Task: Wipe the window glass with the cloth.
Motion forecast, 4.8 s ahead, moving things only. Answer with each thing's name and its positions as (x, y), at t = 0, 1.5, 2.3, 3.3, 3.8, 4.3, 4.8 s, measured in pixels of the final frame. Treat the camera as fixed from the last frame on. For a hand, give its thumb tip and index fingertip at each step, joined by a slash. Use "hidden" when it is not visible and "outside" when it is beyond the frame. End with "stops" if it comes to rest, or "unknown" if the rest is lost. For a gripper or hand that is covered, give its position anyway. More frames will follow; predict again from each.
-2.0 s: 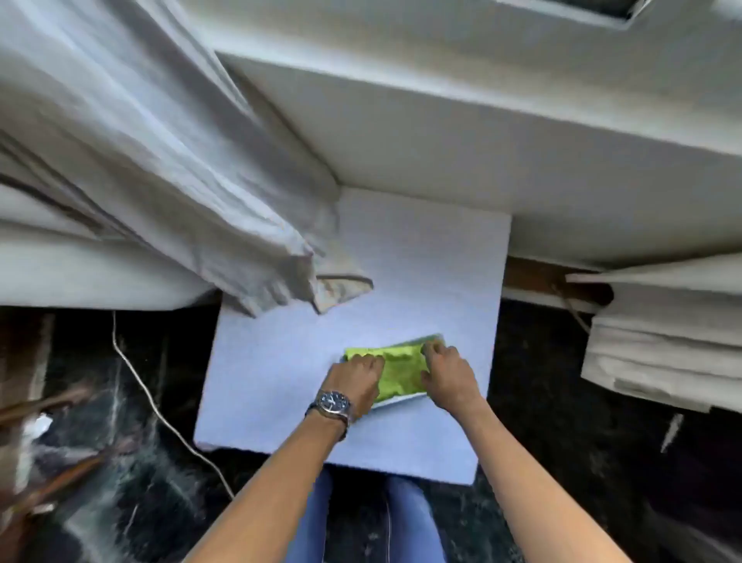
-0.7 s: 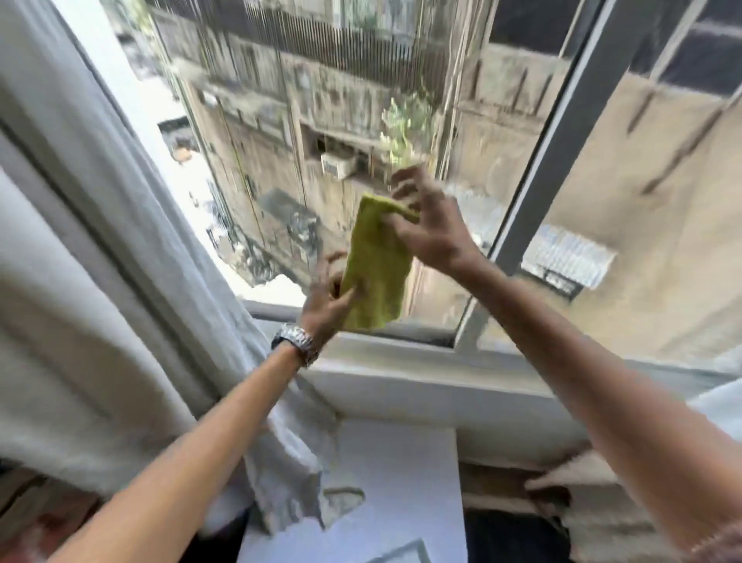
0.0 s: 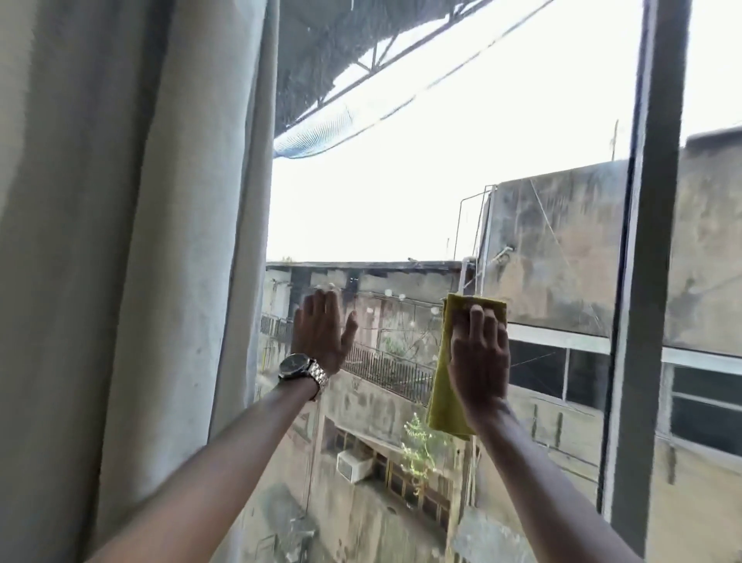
lime green cloth: (466, 366) (390, 399) (403, 302) (422, 278) (415, 292) (466, 305) (504, 365)
left hand: (353, 310)/(335, 301) (314, 310)/(312, 278) (314, 312)/(312, 280) (314, 312)/(311, 279) (314, 313)/(311, 281) (320, 314)/(312, 281) (327, 322)/(316, 289)
right hand: (462, 337)/(467, 321) (356, 402)/(343, 359) (357, 313)/(352, 277) (376, 258)/(389, 230) (367, 276)/(379, 246) (411, 290)/(434, 251) (448, 376)/(451, 318)

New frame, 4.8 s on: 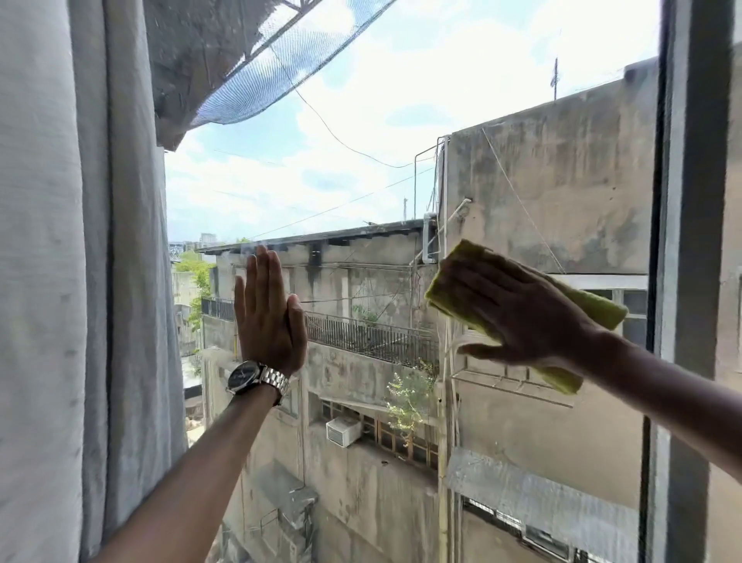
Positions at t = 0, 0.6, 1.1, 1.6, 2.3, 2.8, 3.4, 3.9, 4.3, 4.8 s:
lime green cloth: (524, 313) (471, 274) (421, 301) (446, 368) (453, 253) (458, 164) (327, 197) (303, 273) (489, 224) (521, 225)
right hand: (454, 339)/(449, 265) (410, 306)/(399, 238) (362, 327)/(346, 269) (393, 410)/(367, 359) unknown

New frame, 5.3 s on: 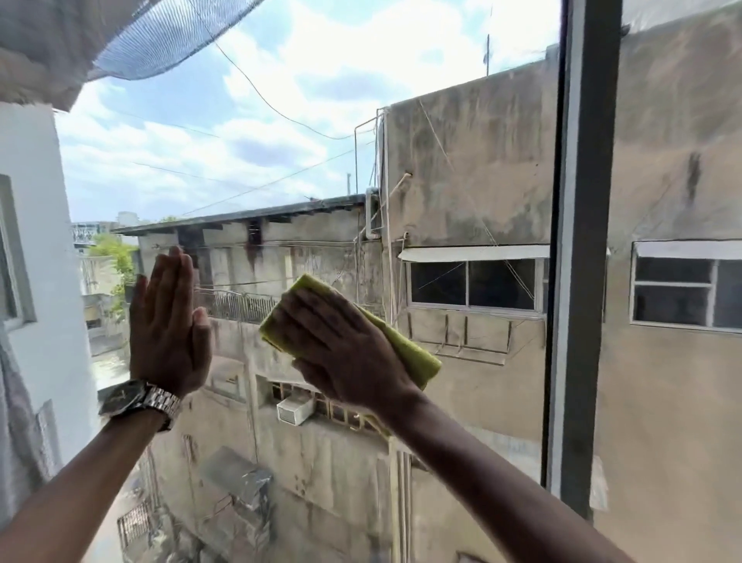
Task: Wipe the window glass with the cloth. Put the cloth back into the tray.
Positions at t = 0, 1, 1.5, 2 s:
lime green cloth: (350, 348) (372, 501) outside outside
left hand: (199, 309)/(177, 259) (390, 504)/(372, 462) outside unknown
right hand: (299, 352)/(285, 306) (365, 440)/(364, 433) outside outside

